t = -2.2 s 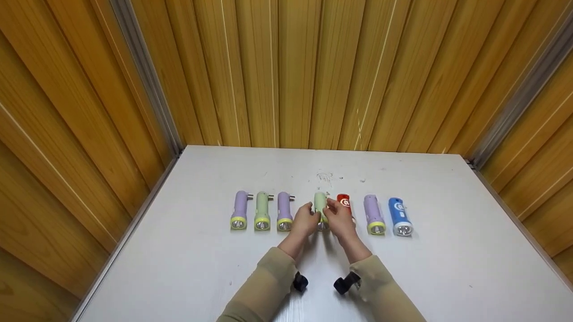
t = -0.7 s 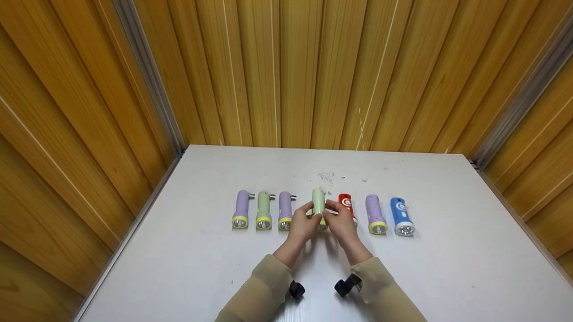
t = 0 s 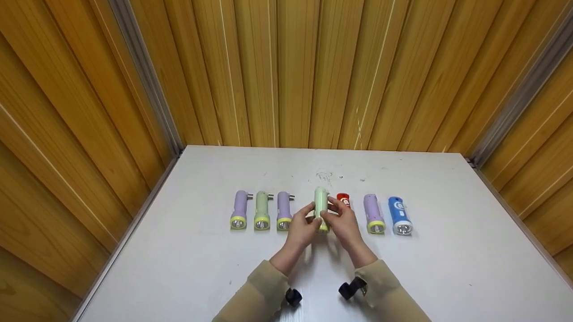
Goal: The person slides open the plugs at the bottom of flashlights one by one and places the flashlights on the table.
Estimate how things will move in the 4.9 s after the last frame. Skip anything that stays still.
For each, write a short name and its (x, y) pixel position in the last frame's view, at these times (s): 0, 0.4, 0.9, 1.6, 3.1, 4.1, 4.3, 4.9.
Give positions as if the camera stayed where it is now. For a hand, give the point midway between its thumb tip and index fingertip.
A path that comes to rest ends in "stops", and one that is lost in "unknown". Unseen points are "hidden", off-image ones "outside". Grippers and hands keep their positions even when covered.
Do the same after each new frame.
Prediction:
light green flashlight: (321, 209) (323, 210) (324, 210) (323, 210) (309, 219) stops
left hand: (323, 214) (324, 215) (325, 215) (325, 216) (313, 205) stops
right hand: (329, 208) (329, 207) (329, 208) (329, 208) (316, 214) stops

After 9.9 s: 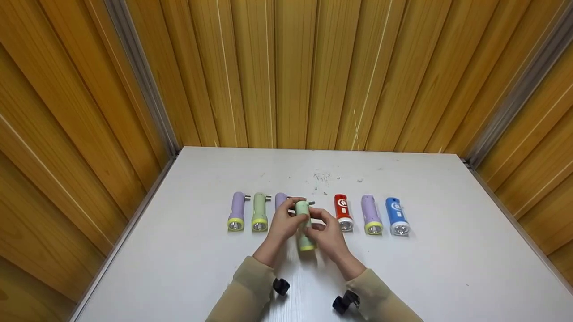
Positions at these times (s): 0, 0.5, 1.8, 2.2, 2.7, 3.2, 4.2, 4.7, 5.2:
light green flashlight: (304, 225) (304, 225) (308, 221) (308, 220) (304, 215) (302, 213) stops
left hand: (311, 211) (311, 211) (313, 208) (311, 207) (306, 203) (304, 201) (305, 206) (308, 213) (311, 215)
right hand: (309, 222) (310, 222) (315, 216) stops

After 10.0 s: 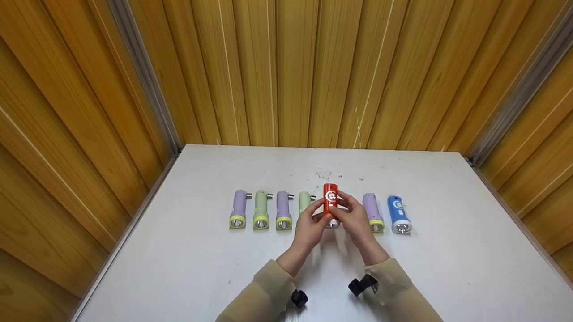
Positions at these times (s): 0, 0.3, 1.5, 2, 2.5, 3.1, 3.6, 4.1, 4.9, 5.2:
red flashlight with white logo: (331, 206) (330, 205) (320, 209) (312, 214) stops
left hand: (333, 210) (332, 210) (316, 200) (314, 198) (315, 200) stops
right hand: (338, 201) (337, 201) (327, 206) (319, 211) stops

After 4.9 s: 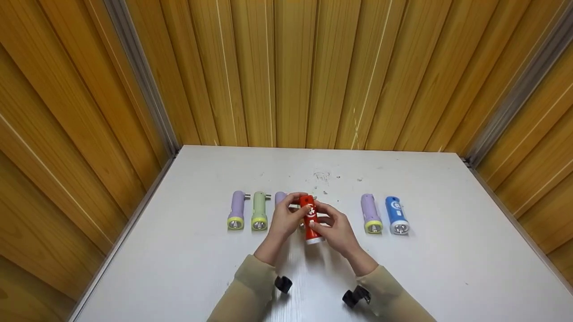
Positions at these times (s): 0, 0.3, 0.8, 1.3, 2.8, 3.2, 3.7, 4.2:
red flashlight with white logo: (311, 219) (311, 219) (310, 220) (310, 220) (314, 214) (310, 212) (308, 211) (313, 207)

